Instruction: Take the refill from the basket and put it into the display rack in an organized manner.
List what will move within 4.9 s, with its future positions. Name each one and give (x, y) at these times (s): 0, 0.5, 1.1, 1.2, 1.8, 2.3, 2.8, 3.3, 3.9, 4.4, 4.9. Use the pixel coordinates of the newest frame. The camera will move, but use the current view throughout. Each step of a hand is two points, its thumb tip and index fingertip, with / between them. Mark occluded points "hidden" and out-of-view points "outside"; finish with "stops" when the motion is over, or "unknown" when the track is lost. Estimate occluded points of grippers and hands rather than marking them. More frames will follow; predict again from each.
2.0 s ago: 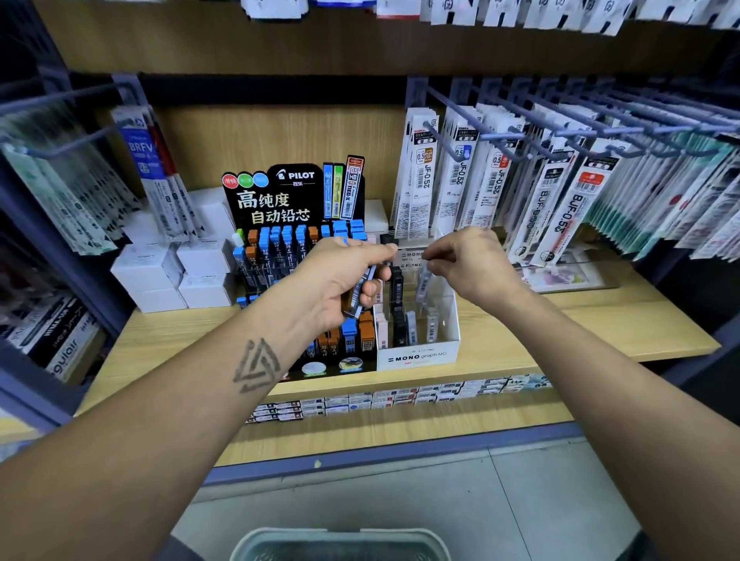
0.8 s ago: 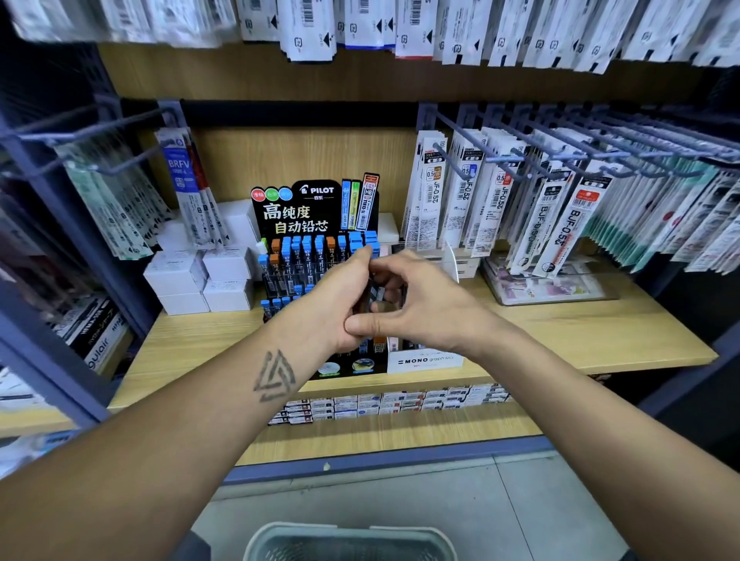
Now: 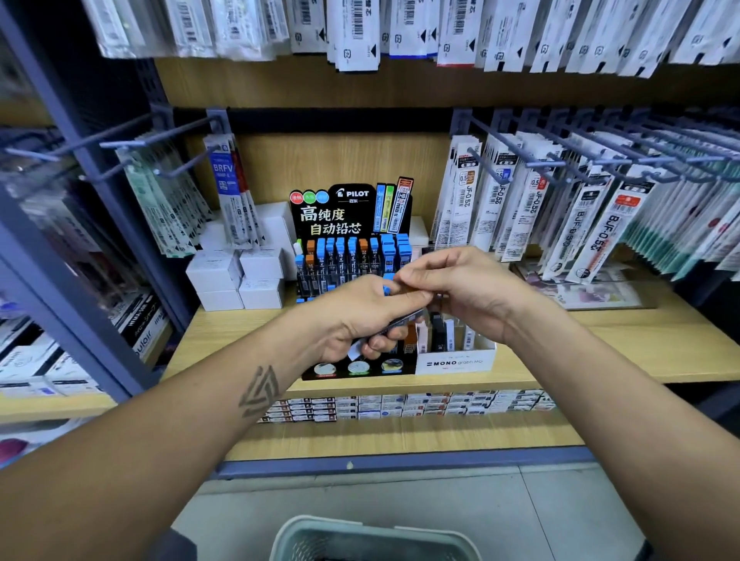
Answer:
slim gold-sided lead refill case: (405, 317) (371, 293) (388, 308) (376, 304) (368, 293) (363, 309) hidden hidden hidden hidden hidden
black lead refill case: hidden hidden hidden hidden hidden hidden (356, 272) (441, 283) (481, 274) (455, 248) (465, 251)
pale blue lead refill case: (361, 346) (313, 344) (285, 301) (284, 299) (284, 293) (287, 298) (323, 312) (392, 316) (399, 288) (413, 278) (418, 279)
left hand: (430, 294)/(412, 316) (378, 330)/(369, 321) (342, 273)/(322, 267) (342, 270)/(321, 264) (337, 263)/(318, 258) (342, 270)/(321, 264) (375, 237)/(364, 276) (436, 275)/(435, 294) (428, 263)/(429, 267) (420, 261)/(431, 260) (428, 276)/(436, 279)
right hand: (404, 278)/(399, 281) (397, 284)/(393, 274) (392, 278)/(394, 281) (391, 279)/(384, 275) (371, 267)/(363, 262) (365, 282)/(356, 284) (373, 262)/(366, 249) (452, 268)/(450, 260) (497, 261)/(498, 252) (464, 231)/(464, 222) (476, 234)/(471, 228)

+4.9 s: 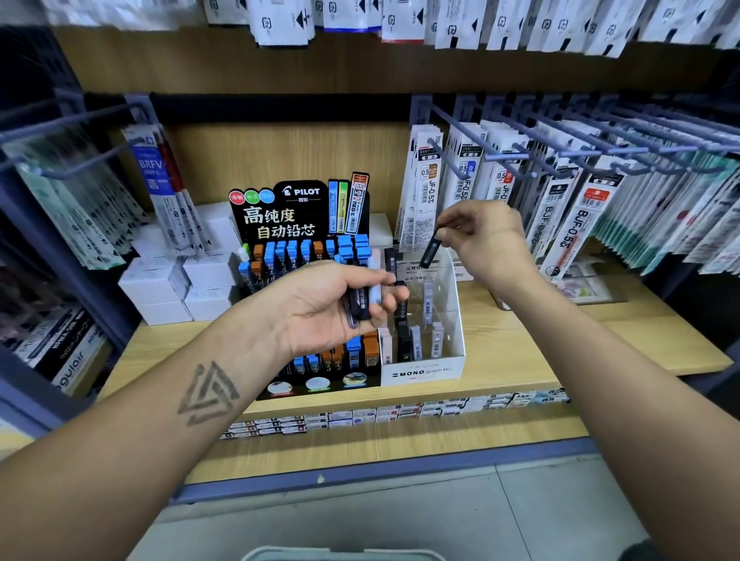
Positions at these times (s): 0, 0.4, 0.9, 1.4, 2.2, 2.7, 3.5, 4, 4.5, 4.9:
black lead refill case: (430, 251) (408, 264) stops
pale blue lead refill case: (375, 287) (367, 290) (367, 299) (395, 300) (430, 306) (425, 335) (424, 333) (421, 339) (418, 334) (420, 341)
black lead refill case: (362, 301) (351, 306) (351, 316) (361, 334) hidden hidden hidden hidden hidden hidden
black lead refill case: (354, 303) (345, 311) (347, 320) hidden hidden hidden hidden hidden hidden hidden
blue-capped lead refill case: (348, 307) (337, 309) (339, 316) (349, 330) (343, 315) (346, 322) stops
left hand: (385, 283)/(396, 285) (377, 288)/(393, 293) (375, 303)/(389, 306) (392, 318)/(403, 325) (382, 295)/(386, 304) (389, 305)/(391, 314) (397, 310)/(402, 319) stops
right hand: (440, 233)/(435, 226) (411, 247)/(404, 239) (414, 246)/(405, 240) (407, 285)/(399, 268) (441, 298)/(429, 297) (424, 329)/(417, 319) (424, 317)/(415, 311) (438, 323)/(410, 324) (423, 321)/(405, 314) (420, 325)/(407, 321)

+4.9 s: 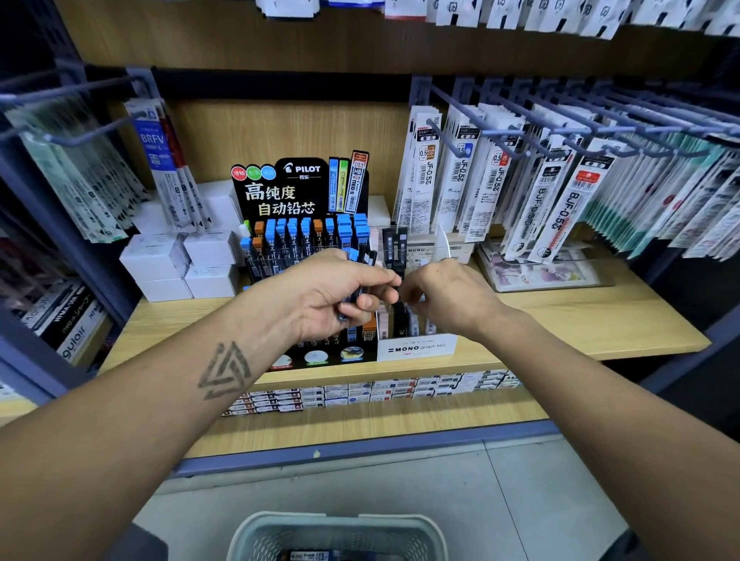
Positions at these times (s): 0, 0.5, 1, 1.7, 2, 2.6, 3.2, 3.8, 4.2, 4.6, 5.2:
black lead refill case: hidden hidden (370, 293) (387, 241) (427, 245) (421, 221) (400, 240) stops
black lead refill case: hidden hidden (360, 305) (355, 257) (342, 266) (361, 245) (359, 260) stops
blue-capped lead refill case: (347, 293) (347, 294) (352, 302) (336, 280) (332, 279) (347, 272) (350, 273) (355, 276) (355, 279) (350, 282) (349, 280)
left hand: (394, 284)/(397, 289) (395, 284)/(397, 290) (390, 299)/(410, 303) (375, 275)/(374, 283) (371, 259)/(369, 259) (377, 248)/(384, 249) (379, 255)/(387, 258) (381, 265)/(385, 264) (382, 271)/(383, 266) (378, 268)/(380, 264) (376, 268)/(379, 265)
right hand: (416, 303)/(404, 299) (416, 298)/(407, 294) (377, 268)/(370, 254) (390, 241)/(380, 227) (422, 240)/(419, 221) (423, 214)/(426, 204) (401, 235)/(401, 230) (417, 217)/(410, 209) (414, 233)/(402, 217) (407, 232)/(402, 226) (404, 233)/(402, 229)

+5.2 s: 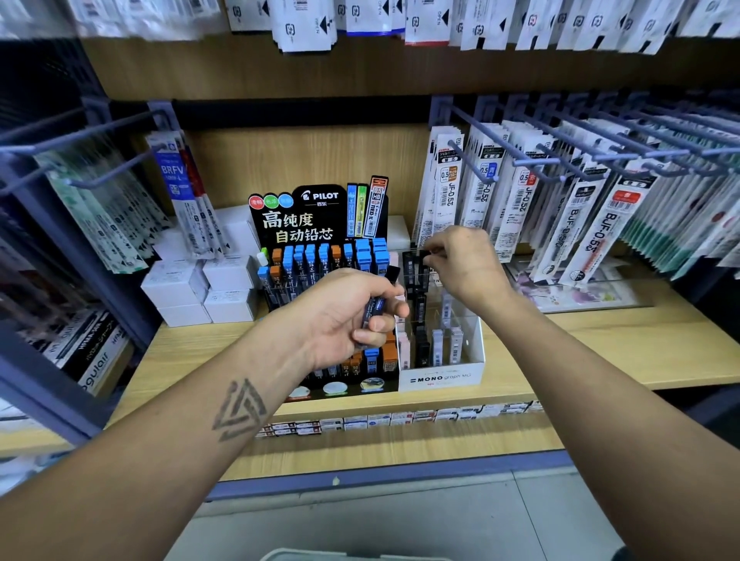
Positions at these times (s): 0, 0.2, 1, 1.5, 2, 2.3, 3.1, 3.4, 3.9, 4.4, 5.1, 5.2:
black lead refill case: (384, 290) (384, 290) (431, 247) (426, 264) (424, 270) hidden hidden hidden hidden hidden hidden hidden
blue-capped lead refill case: (369, 312) (369, 312) (370, 308) (370, 306) (375, 310) (380, 307) (319, 313) (281, 325) (282, 281) (274, 322) hidden hidden
left hand: (397, 299)/(400, 296) (397, 301)/(403, 295) (403, 286)/(401, 290) (393, 288)/(392, 291) (393, 295)/(403, 294) (395, 295)/(407, 282) (251, 313)/(262, 320) (243, 316)/(254, 321) (230, 314)/(251, 312) (236, 314)/(253, 309) (299, 555)/outside outside
right hand: (425, 256)/(423, 252) (427, 252)/(426, 246) (446, 237)/(441, 221) (432, 244)/(429, 238) (431, 256)/(424, 252) (409, 251)/(404, 246) (324, 291)/(320, 284) (284, 303)/(281, 298) (291, 259)/(284, 250) (275, 297)/(264, 297) outside outside

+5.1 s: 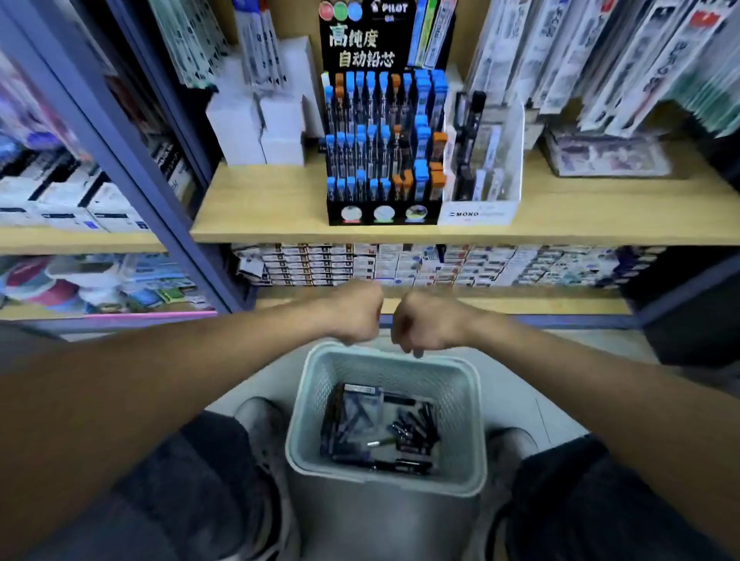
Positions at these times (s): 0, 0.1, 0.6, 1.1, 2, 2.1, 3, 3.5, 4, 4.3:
bunch of black lead refill cases: (413, 429) (413, 429) (413, 429) (402, 420) (393, 400) (393, 400) (388, 395) (393, 406) (394, 417) (388, 415)
left hand: (359, 329)/(363, 340) (365, 381)/(363, 388) (373, 441)/(372, 431) (387, 445)/(382, 438) (409, 412)/(399, 430) (409, 413)/(400, 430) (393, 407)/(391, 424) (405, 417)/(399, 427) (412, 420)/(405, 418) (401, 419)/(402, 419)
right hand: (410, 344)/(402, 353) (418, 394)/(416, 400) (418, 440)/(432, 415) (415, 436)/(425, 412) (400, 435)/(391, 428) (399, 438)/(389, 427) (393, 450)/(388, 435) (419, 403)/(412, 404) (417, 411)/(393, 389) (388, 384)/(389, 386)

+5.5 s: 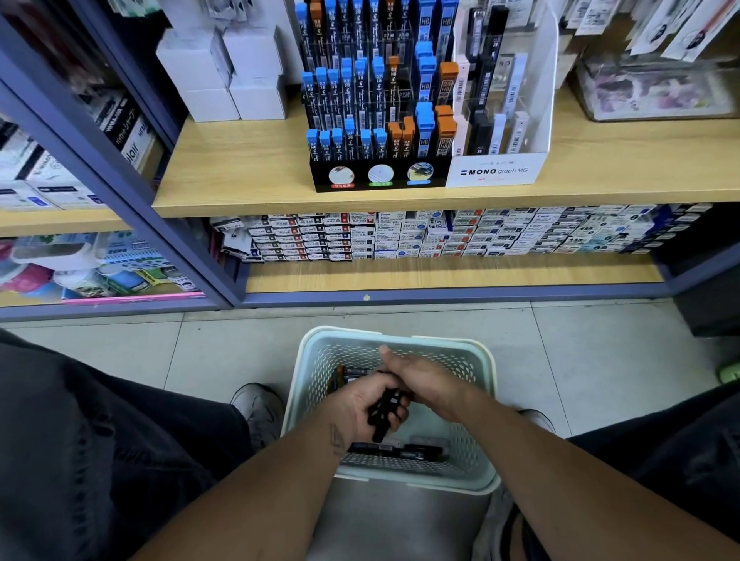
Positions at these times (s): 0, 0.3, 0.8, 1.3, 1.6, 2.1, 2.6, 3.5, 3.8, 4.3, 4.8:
bunch of black lead refill cases: (384, 411) (374, 407) (372, 394) (373, 389) (366, 391) (369, 335) (450, 112) (450, 34) (449, 49) (478, 55) outside
black lead refill case: hidden hidden hidden hidden (375, 379) (411, 308) (564, 24) (498, 33) (499, 28) outside hidden
glossy labelled lead refill case: hidden hidden hidden hidden hidden hidden hidden hidden hidden (517, 14) outside
left hand: (411, 387)/(410, 397) (395, 382)/(394, 386) (383, 374)/(387, 376) (382, 370)/(390, 377) (367, 364)/(376, 371) (392, 308)/(395, 309) (496, 80)/(494, 91) outside/(481, 5) (486, 8)/(493, 26) (517, 13)/(529, 30) outside
right hand: (378, 348)/(371, 381) (374, 395)/(375, 356) (376, 428)/(366, 357) (370, 418)/(364, 362) (385, 401)/(373, 378) (433, 304)/(420, 293) (596, 19)/(611, 0) (515, 5)/outside outside outside outside

